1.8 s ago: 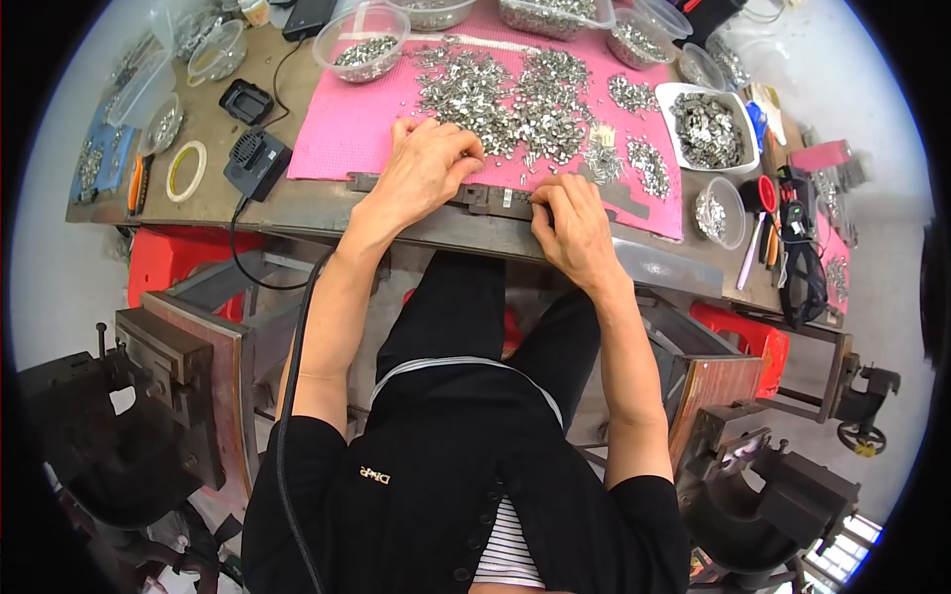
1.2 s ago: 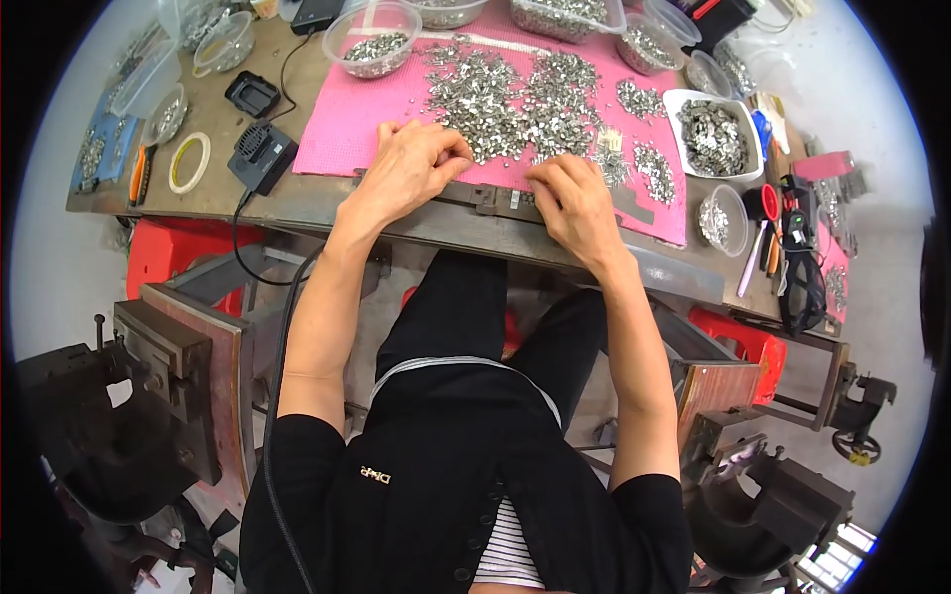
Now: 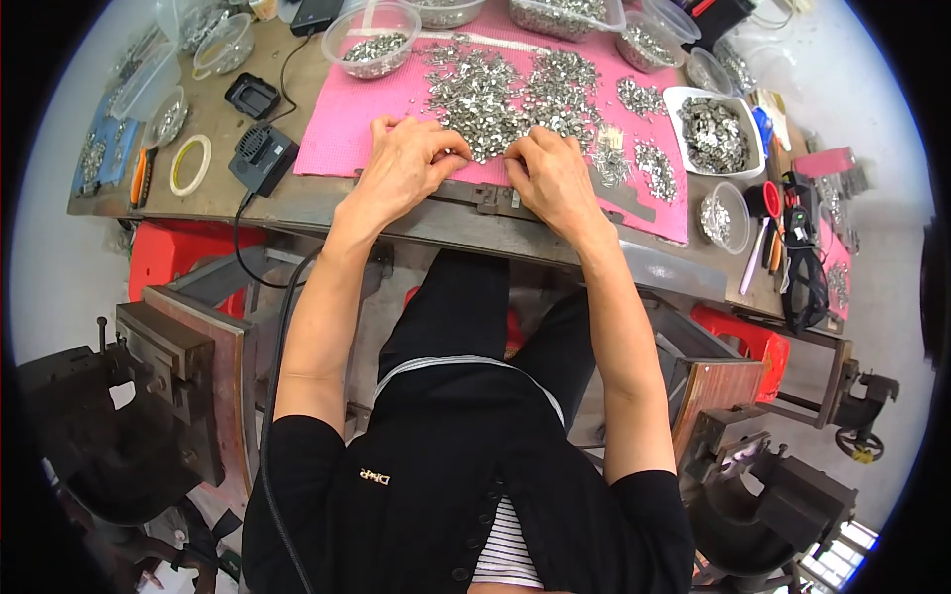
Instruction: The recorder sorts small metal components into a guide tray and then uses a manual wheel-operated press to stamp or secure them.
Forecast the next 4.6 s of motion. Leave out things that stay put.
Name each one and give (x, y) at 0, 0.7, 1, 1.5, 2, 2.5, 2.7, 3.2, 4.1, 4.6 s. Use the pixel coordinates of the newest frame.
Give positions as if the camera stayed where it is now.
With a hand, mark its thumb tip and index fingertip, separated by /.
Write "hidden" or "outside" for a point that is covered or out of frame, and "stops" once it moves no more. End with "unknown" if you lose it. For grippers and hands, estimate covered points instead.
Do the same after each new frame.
left hand: (461, 163)/(457, 158) (487, 170)/(481, 164) (520, 198)/(517, 189) (531, 203)/(535, 193) (540, 205)/(542, 195) (539, 205)/(538, 190) (538, 206)/(541, 197) (499, 153)/(501, 149) (504, 169)/(503, 164) (503, 172)/(501, 168)
right hand: (510, 160)/(513, 156) (558, 196)/(562, 191) (565, 200)/(572, 195) (555, 204)/(560, 198) (569, 206)/(574, 199) (574, 193)/(578, 184) (561, 174)/(563, 167) (546, 160)/(543, 152) (530, 158)/(532, 152) (568, 183)/(573, 181)

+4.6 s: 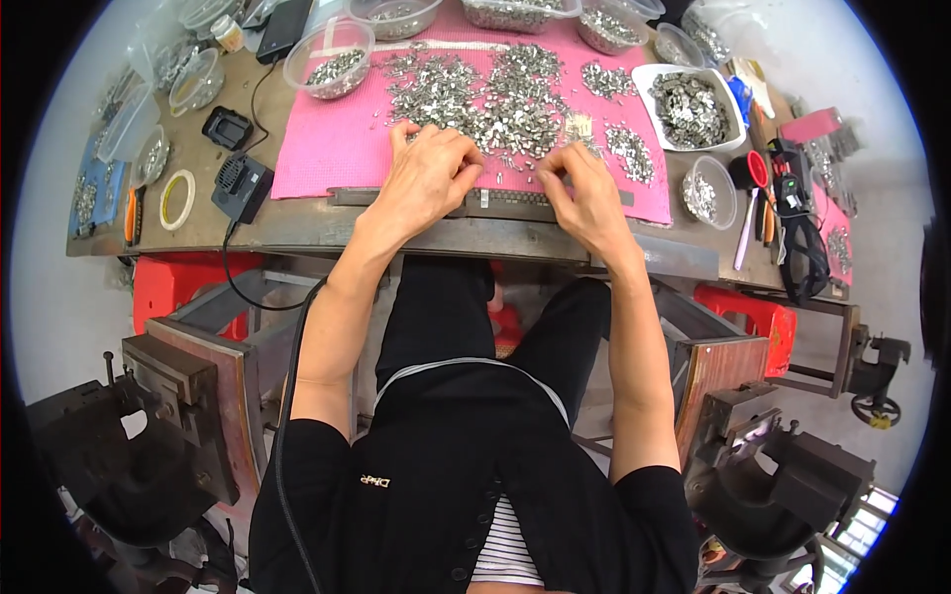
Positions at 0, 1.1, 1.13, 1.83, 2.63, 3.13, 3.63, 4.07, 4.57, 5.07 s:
long metal guide tray: (483, 203) (517, 206) (513, 206) (492, 213) (488, 201) stops
left hand: (474, 173)/(471, 170) (510, 188)/(519, 177) (505, 189)/(509, 176) (471, 221)/(455, 206) (471, 216)/(462, 184) stops
right hand: (540, 176)/(545, 173) (570, 209)/(576, 196) (569, 210)/(578, 195) (560, 231)/(577, 211) (696, 193)/(693, 188) (631, 191)/(631, 183) (618, 196)/(619, 186) (616, 196)/(619, 190) (568, 207)/(572, 203) (565, 209)/(570, 201)

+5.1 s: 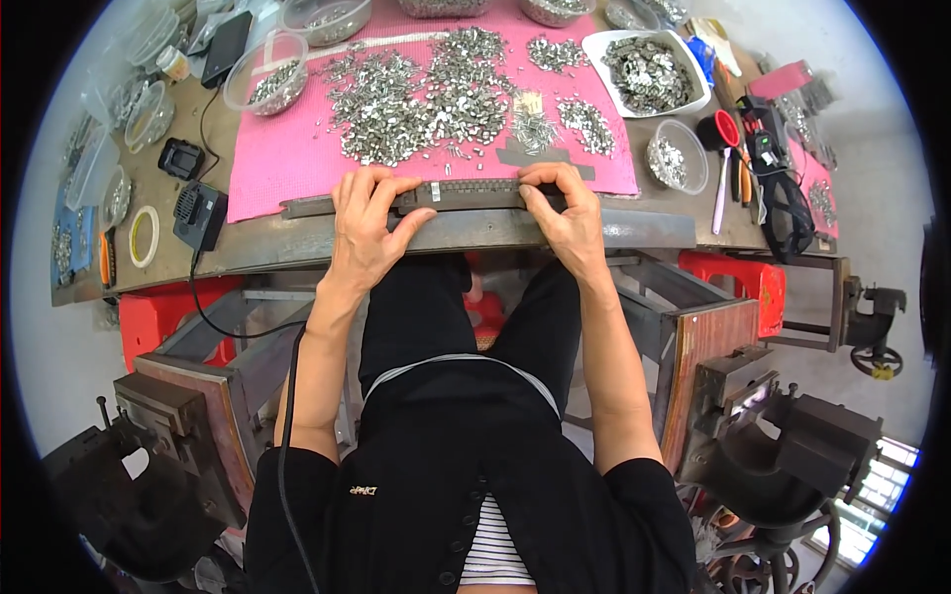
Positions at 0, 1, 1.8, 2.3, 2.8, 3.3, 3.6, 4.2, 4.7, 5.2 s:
long metal guide tray: (443, 195) (478, 192) (449, 193) (434, 198) stops
left hand: (428, 215)/(412, 179) (432, 156)/(432, 145) (424, 217)/(409, 182) (445, 184)/(440, 147) (447, 132)/(446, 125) (435, 159)/(436, 153) (451, 148)/(459, 123) (434, 158)/(430, 152) (461, 158)/(456, 150) (462, 155)/(460, 146)
right hand: (524, 190)/(528, 182) (511, 182)/(516, 176) (532, 184)/(534, 179) (492, 154)/(495, 145) (496, 151)/(498, 142) (477, 139)/(478, 120) (479, 151)/(478, 137) (497, 161)/(497, 151) (499, 160)/(500, 153) (498, 162)/(495, 146)

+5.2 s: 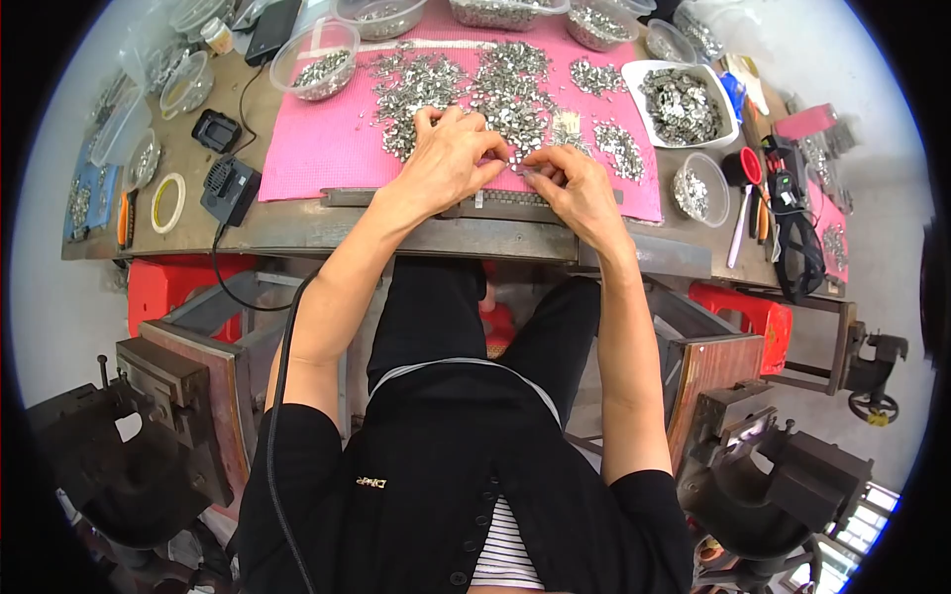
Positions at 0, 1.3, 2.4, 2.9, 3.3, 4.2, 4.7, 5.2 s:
left hand: (497, 166)/(495, 156) (483, 202)/(484, 185) (452, 172)/(449, 167) (452, 170)/(451, 166) (452, 170)/(446, 166) (506, 199)/(508, 189) (475, 155)/(471, 150) (478, 153)/(475, 148)
right hand: (530, 176)/(529, 161) (527, 189)/(529, 179) (512, 198)/(515, 190) (516, 162)/(517, 156) (524, 166)/(530, 165) (532, 172)/(536, 166) (527, 189)/(524, 181) (523, 169)/(526, 165)

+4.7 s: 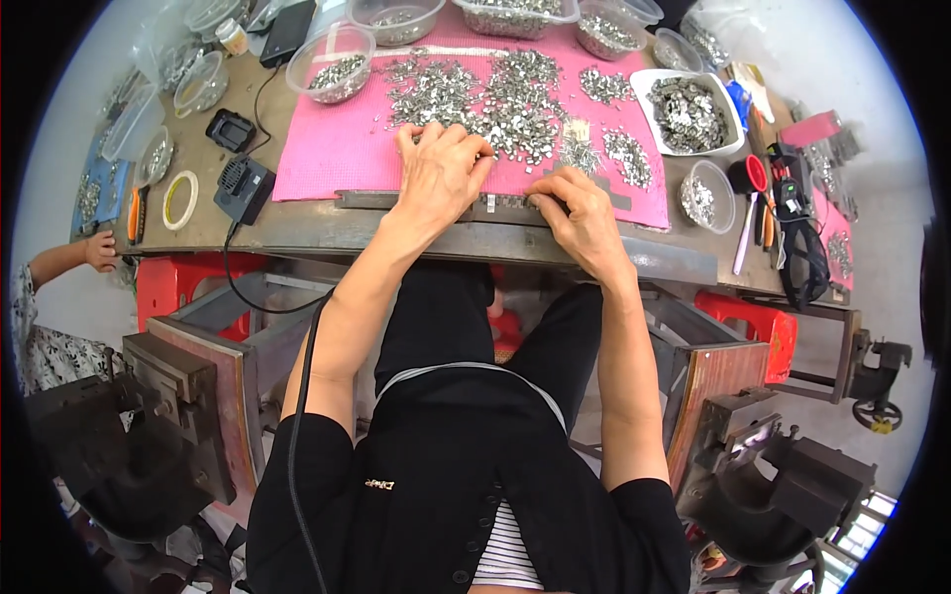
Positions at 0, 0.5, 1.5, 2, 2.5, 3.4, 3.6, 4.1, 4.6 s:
left hand: (488, 160)/(485, 154) (491, 158)/(489, 153) (519, 176)/(542, 116) (513, 183)/(533, 148) (520, 166)/(523, 157) (542, 203)/(540, 193) (535, 203)/(533, 194) (537, 204)/(537, 195) (545, 202)/(547, 194)
right hand: (539, 194)/(536, 187) (535, 174)/(538, 171) (553, 165)/(548, 145) (552, 173)/(553, 167) (557, 178)/(551, 167) (562, 195)/(567, 193) (562, 200)/(567, 196) (545, 173)/(550, 168) (552, 177)/(559, 172)

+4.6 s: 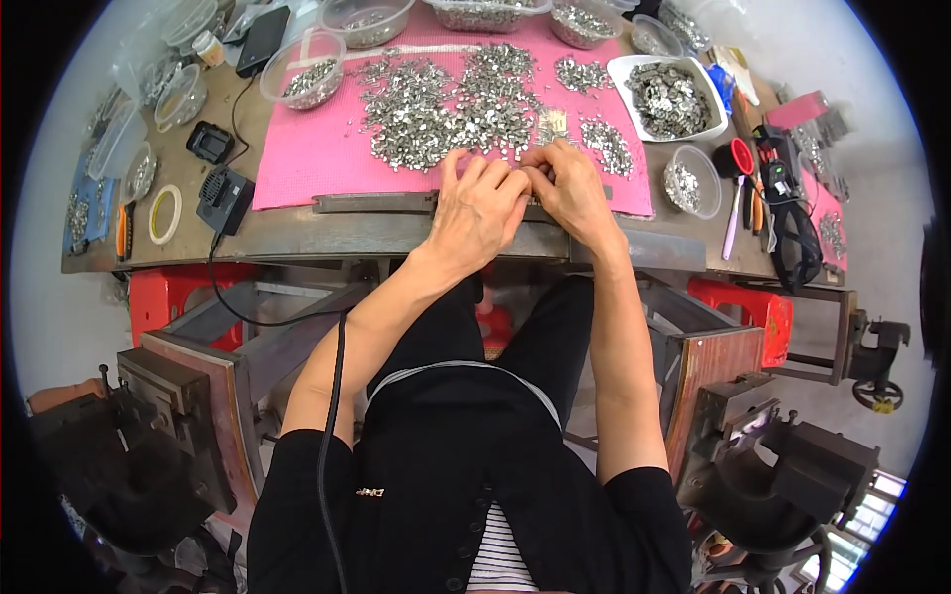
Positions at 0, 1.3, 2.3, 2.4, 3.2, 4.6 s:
long metal guide tray: (533, 212) (480, 203) (523, 213) (523, 213) (491, 209) (491, 209)
left hand: (520, 196)/(521, 188) (443, 239)/(449, 194) (507, 222)/(511, 183) (507, 222)/(511, 183) (502, 74)/(500, 70) (471, 185)/(466, 179)
right hand: (528, 171)/(534, 165) (538, 193)/(543, 185) (574, 120)/(572, 118) (569, 110)/(567, 107) (556, 174)/(560, 168) (510, 226)/(515, 212)

